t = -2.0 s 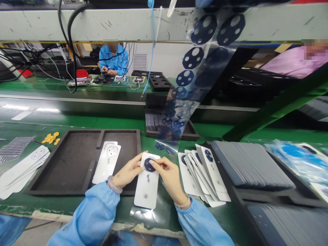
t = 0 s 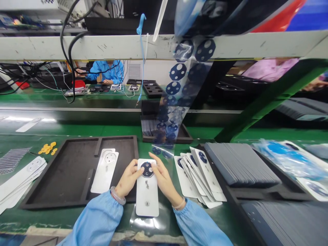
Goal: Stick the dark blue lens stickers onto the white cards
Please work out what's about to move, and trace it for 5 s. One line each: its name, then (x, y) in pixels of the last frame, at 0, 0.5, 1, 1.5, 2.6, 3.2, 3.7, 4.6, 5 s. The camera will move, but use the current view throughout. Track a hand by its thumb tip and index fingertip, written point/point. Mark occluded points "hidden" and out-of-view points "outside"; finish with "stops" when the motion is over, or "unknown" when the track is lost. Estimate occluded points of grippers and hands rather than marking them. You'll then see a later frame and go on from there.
white card: (147, 188) (136, 177) (207, 175) (210, 174) stops
white card: (105, 172) (105, 172) (109, 162) (108, 165) (113, 163) (135, 181) (151, 186) stops
dark blue lens sticker: (147, 169) (136, 165) (205, 159) stops
dark blue lens sticker: hidden hidden hidden hidden (168, 158) (157, 165) (151, 171) stops
left hand: (147, 167)/(143, 166) (136, 160)/(132, 164) (116, 154)/(107, 148) (115, 159)/(104, 152) (121, 154)/(109, 145) (144, 167)/(133, 158) (150, 173)/(144, 157) (151, 177)/(147, 157) (151, 178)/(148, 158)
right hand: (152, 163)/(149, 154) (130, 195)/(141, 165) (198, 172)/(200, 156) (166, 155)/(172, 140) (174, 156)/(168, 159) (157, 166)/(156, 153) (152, 167)/(154, 167) stops

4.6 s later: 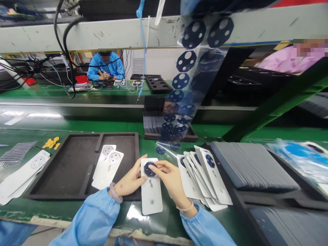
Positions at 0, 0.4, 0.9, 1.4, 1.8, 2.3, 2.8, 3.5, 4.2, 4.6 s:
white card: (151, 186) (151, 186) (151, 186) (152, 185) (151, 183) (152, 188) (149, 191) (149, 182) (210, 169) (215, 176)
dark blue lens sticker: (151, 169) (151, 170) (151, 169) (151, 169) (150, 167) (152, 171) (149, 169) (146, 165) (207, 153) (212, 163)
left hand: (150, 176)/(147, 155) (150, 176)/(148, 156) (150, 176)/(148, 156) (150, 173)/(149, 156) (149, 169)/(149, 161) (151, 174)/(152, 168) (150, 170)/(148, 163) (143, 164)/(144, 161) (118, 154)/(111, 149) (113, 156)/(110, 150)
right hand: (150, 166)/(153, 165) (150, 166)/(153, 165) (150, 166)/(153, 165) (150, 165)/(153, 165) (149, 167)/(158, 154) (148, 170)/(151, 163) (154, 165)/(152, 152) (155, 164)/(154, 151) (199, 165)/(210, 153) (156, 156)/(156, 144)

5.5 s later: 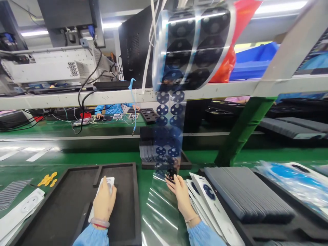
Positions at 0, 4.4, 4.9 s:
white card: (104, 202) hidden (156, 208)
dark blue lens sticker: (171, 176) hidden (154, 189)

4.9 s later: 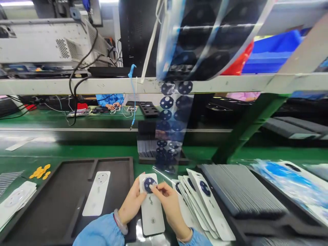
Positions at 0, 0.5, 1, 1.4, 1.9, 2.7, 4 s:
white card: (152, 204) (152, 205) (152, 204) (150, 203) (149, 202) (153, 211) (210, 206)
white card: (97, 193) (97, 193) (97, 193) (97, 193) (97, 193) (97, 193) (104, 192)
dark blue lens sticker: (150, 185) (150, 186) (150, 186) (148, 187) (145, 184) (153, 192) (204, 188)
left hand: (148, 190)/(145, 173) (149, 192)/(147, 173) (149, 191)/(147, 173) (146, 185)/(148, 183) (142, 181)/(144, 178) (154, 196)/(153, 187) (110, 180)/(97, 178)
right hand: (150, 186)/(154, 191) (151, 187)/(155, 195) (151, 188)/(155, 194) (149, 188)/(152, 195) (149, 187)/(158, 177) (157, 182)/(151, 186) (168, 172)/(171, 159)

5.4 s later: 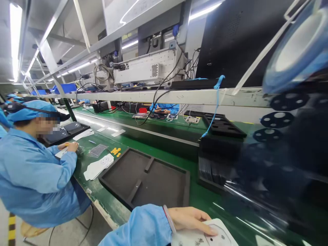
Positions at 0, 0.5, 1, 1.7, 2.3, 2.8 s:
white card: (202, 238) (192, 230) (199, 229) (212, 233) stops
dark blue lens sticker: hidden hidden (228, 219) (219, 219) stops
left hand: (218, 239)/(213, 231) (203, 222)/(216, 210) (207, 222)/(204, 200) (218, 220)/(216, 206) stops

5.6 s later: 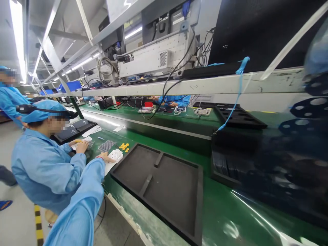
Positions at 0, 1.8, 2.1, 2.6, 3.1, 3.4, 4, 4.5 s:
white card: hidden (169, 175) (175, 174) (215, 193) (238, 213) (222, 198) (237, 221) (256, 243)
dark blue lens sticker: hidden hidden hidden hidden (260, 204) (243, 211) (261, 219) (251, 215)
roll of clear sticker film: outside outside (318, 128) (327, 127) stops

